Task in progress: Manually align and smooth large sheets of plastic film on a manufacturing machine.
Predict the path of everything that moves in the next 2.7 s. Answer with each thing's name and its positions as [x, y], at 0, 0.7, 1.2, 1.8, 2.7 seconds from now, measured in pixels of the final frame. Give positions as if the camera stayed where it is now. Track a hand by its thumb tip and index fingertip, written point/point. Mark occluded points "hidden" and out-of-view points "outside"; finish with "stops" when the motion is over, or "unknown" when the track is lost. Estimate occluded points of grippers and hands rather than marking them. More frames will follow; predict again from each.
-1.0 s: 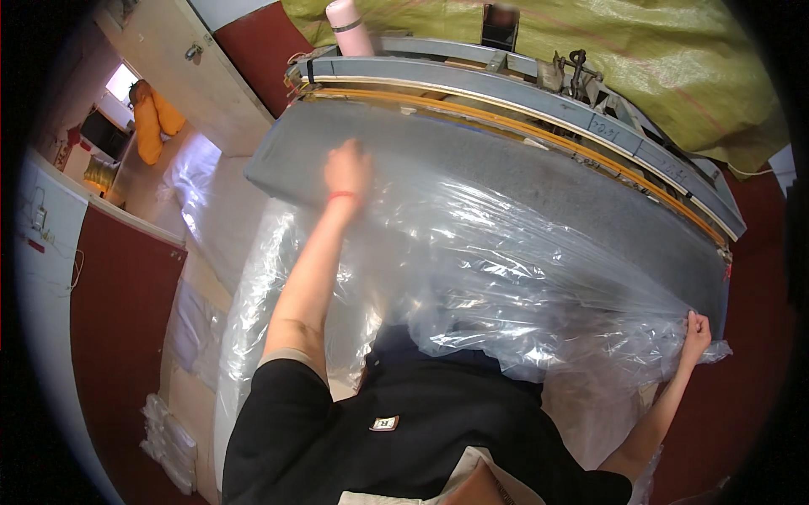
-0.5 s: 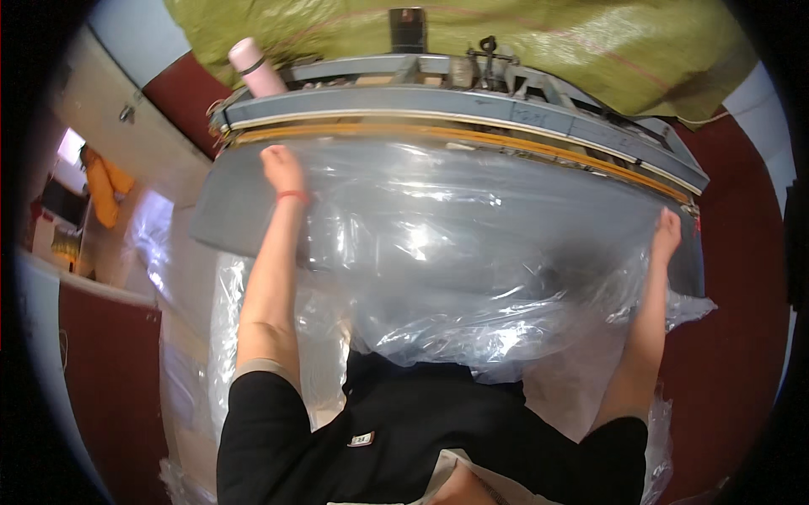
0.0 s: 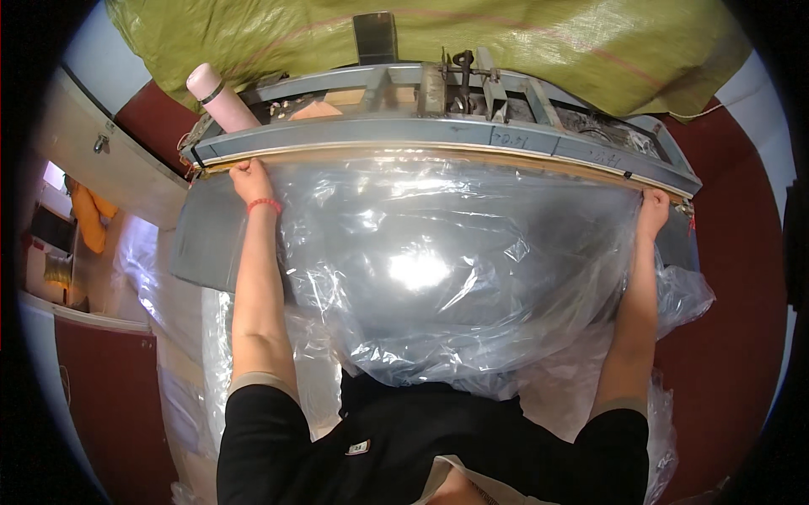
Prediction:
clear plastic film sheet: [455, 265] [439, 293] [445, 374] [431, 336] [344, 278]
left hand: [252, 157]/[253, 161] [289, 190]/[291, 196] [385, 287]/[370, 286] [236, 335]/[239, 324] [149, 186]/[129, 195]
right hand: [649, 186]/[650, 193] [635, 333]/[637, 346] [523, 290]/[527, 269] [650, 194]/[645, 185] [689, 252]/[689, 257]

